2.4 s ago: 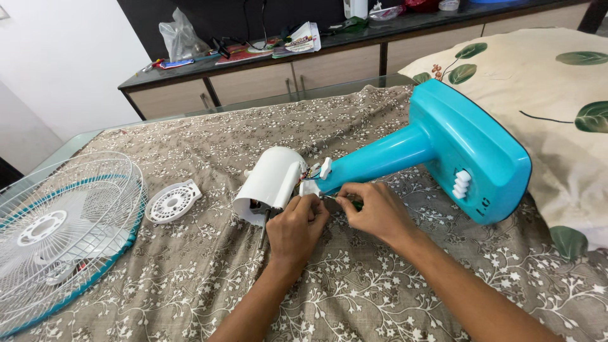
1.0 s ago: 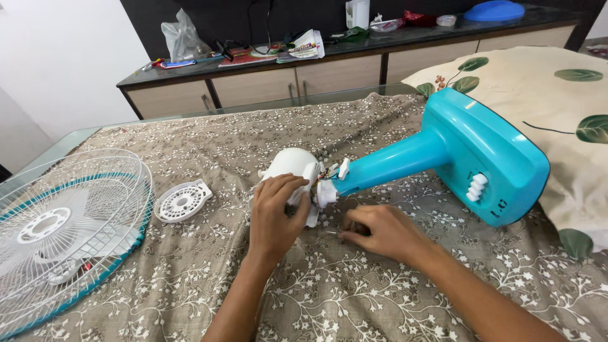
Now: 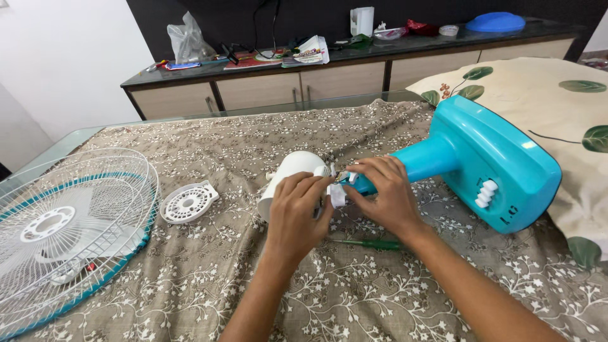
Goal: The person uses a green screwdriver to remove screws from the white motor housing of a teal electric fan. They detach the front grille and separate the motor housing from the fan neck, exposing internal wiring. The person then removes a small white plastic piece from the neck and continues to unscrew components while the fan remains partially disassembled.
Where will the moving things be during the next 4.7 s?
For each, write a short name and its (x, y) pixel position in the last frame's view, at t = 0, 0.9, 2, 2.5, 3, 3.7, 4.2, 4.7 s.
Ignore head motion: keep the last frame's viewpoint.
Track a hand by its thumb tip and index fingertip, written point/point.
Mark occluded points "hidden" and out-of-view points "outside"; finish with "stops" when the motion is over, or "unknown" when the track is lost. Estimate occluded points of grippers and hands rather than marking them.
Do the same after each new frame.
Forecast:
left hand: (328, 199)/(328, 178) (333, 180)/(333, 164) (320, 183)/(325, 160) (335, 187)/(333, 167) (332, 191)/(338, 177) (334, 183)/(330, 178) (330, 181)/(329, 176) (329, 180)/(328, 174)
right hand: (346, 190)/(350, 170) (347, 189)/(349, 170) (343, 191)/(348, 172) (342, 190)/(346, 179) (341, 189)/(348, 176) (342, 192)/(345, 180) (340, 201)/(344, 189) (346, 193)/(352, 185)

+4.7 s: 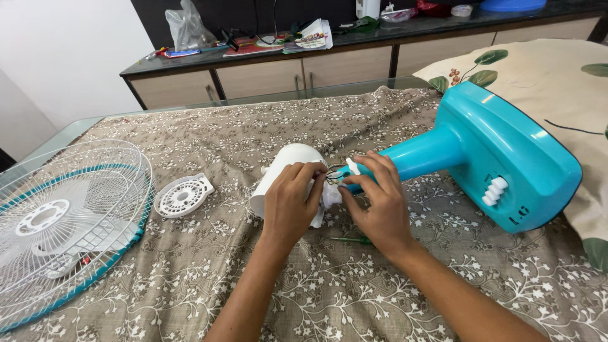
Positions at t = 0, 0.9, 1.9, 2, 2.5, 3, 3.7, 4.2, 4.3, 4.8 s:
left hand: (323, 177)/(322, 171) (314, 180)/(323, 164) (320, 187)/(323, 170) (321, 188)/(323, 171) (332, 196)/(324, 171) stops
right hand: (342, 191)/(349, 182) (332, 205)/(331, 196) (354, 175)/(360, 162) (357, 173)/(358, 163) (367, 175)/(366, 166) (354, 183)/(362, 162) (349, 183)/(359, 157) (350, 184)/(345, 162) (349, 185)/(345, 164) (351, 178)/(346, 164)

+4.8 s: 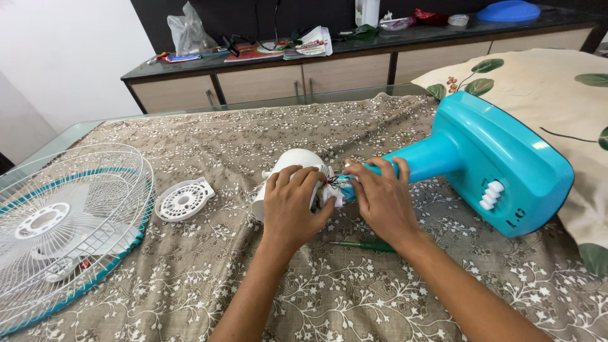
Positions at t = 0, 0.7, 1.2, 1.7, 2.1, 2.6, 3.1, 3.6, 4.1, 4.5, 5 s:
right hand: (351, 182)/(346, 169) (357, 187)/(354, 161) (360, 177)/(350, 163) (364, 175)/(365, 169) (349, 191)/(351, 163) (362, 175)/(353, 167) (359, 183)/(359, 165) (358, 180)/(353, 166) (359, 175)/(360, 159) (347, 191)/(342, 166) (350, 185)/(347, 169)

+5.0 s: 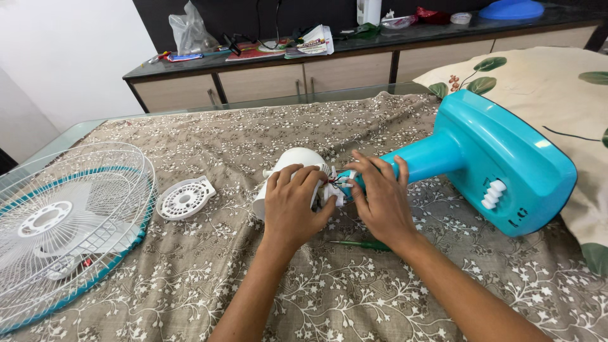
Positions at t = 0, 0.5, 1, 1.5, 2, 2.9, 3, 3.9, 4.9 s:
right hand: (352, 184)/(349, 168) (363, 174)/(361, 164) (352, 191)/(351, 160) (361, 175)/(367, 165) (344, 191)/(351, 154) (364, 172)/(365, 159) (365, 172)/(366, 163) (362, 175)/(360, 158) (352, 185)/(351, 157)

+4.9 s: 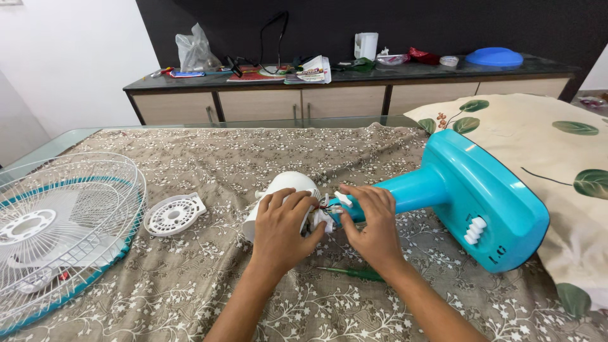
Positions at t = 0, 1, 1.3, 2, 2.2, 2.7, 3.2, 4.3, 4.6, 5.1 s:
right hand: (342, 213)/(343, 187) (331, 202)/(333, 197) (347, 202)/(337, 198) (336, 200)/(336, 189) (350, 207)/(339, 200) (332, 202)/(340, 187) (354, 209)/(338, 208) (353, 207)/(339, 205) (343, 194)/(337, 173) (335, 202)/(344, 191)

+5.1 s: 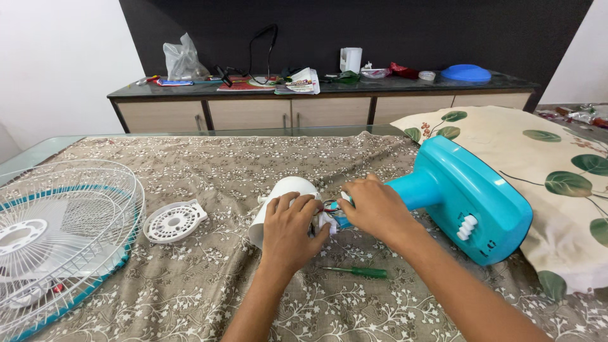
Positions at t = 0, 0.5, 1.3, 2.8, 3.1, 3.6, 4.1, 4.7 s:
left hand: (327, 226)/(319, 208) (326, 228)/(335, 211) (336, 236)/(331, 230) (331, 240)/(332, 234) stops
right hand: (339, 202)/(346, 192) (347, 204)/(342, 196) (342, 207)/(347, 190) (359, 203)/(342, 199) (346, 192)/(349, 178) (353, 209)/(346, 198) (361, 200)/(340, 187) (343, 207)/(343, 193)

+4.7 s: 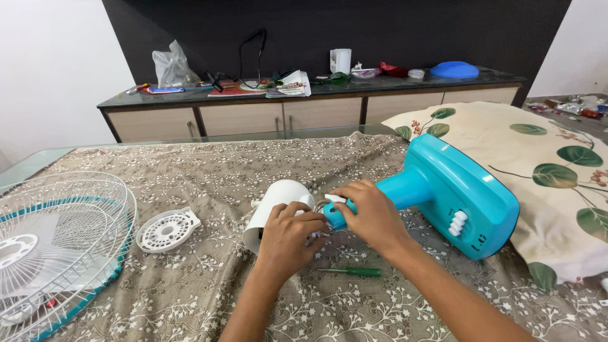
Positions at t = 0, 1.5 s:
white plastic wing knob bolt: (335, 199) (361, 219)
left hand: (323, 241)/(324, 234) (341, 224)/(343, 219)
right hand: (333, 207)/(332, 193) (359, 230)/(362, 218)

